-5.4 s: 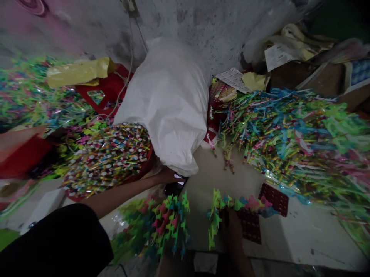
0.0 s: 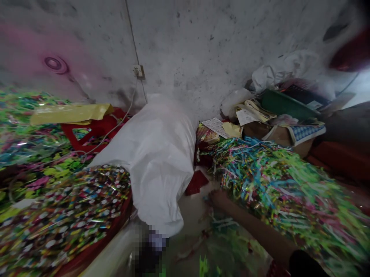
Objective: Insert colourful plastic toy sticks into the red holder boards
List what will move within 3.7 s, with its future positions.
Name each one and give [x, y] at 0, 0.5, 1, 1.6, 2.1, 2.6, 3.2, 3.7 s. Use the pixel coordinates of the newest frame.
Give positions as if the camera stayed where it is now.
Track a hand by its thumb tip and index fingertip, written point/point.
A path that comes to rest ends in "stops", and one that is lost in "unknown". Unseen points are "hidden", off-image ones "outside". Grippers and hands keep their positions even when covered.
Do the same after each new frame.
right hand: [206, 201]/[211, 198] [230, 234]/[229, 224] [261, 249]/[254, 239] [277, 251]/[274, 247] outside outside outside outside

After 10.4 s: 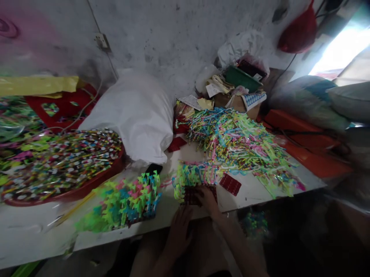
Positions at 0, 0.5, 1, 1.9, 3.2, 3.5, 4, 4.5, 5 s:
green plastic toy stick: hidden [219, 170] [228, 177] [205, 188] hidden hidden hidden hidden hidden
blue plastic toy stick: hidden hidden hidden hidden [213, 174] [223, 177] [220, 195] [214, 199] [209, 194]
left hand: [186, 229]/[194, 210] [205, 217]/[208, 201] [206, 224]/[206, 208] [206, 224]/[207, 208] [207, 226]/[206, 210] [210, 229]/[206, 210] [206, 228]/[206, 211] [208, 228]/[207, 212] [209, 230]/[207, 212]
right hand: [200, 194]/[197, 190] [221, 177]/[216, 174] [230, 183]/[229, 185] [199, 199]/[197, 199] [215, 183]/[212, 182] [224, 187]/[225, 189] [209, 199]/[208, 199] [203, 198]/[198, 197] [202, 198]/[203, 200]

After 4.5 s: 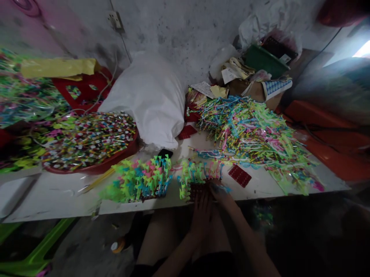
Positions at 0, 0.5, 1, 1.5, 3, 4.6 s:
blue plastic toy stick: [221, 187] [217, 182] [219, 182] [220, 172] hidden hidden
right hand: [211, 185]/[206, 183] [209, 185]/[210, 187] [210, 186]/[208, 186] [209, 184]/[206, 182] [235, 166]/[232, 164] unknown

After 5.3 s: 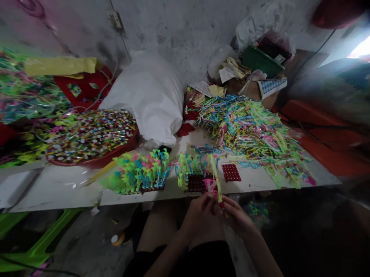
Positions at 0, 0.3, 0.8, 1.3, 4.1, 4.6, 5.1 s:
pink plastic toy stick: [211, 187] [199, 190] [187, 193] [188, 193] hidden hidden hidden
yellow-green plastic toy stick: [217, 182] [234, 183] [223, 177] [218, 170] hidden hidden hidden
left hand: [215, 199]/[217, 202] [207, 202]/[211, 201] [197, 204]/[199, 200] [196, 204]/[199, 201] [155, 189]/[165, 174] unknown
right hand: [223, 203]/[216, 199] [227, 191]/[222, 184] [211, 178]/[212, 180] [209, 178]/[210, 178] unknown

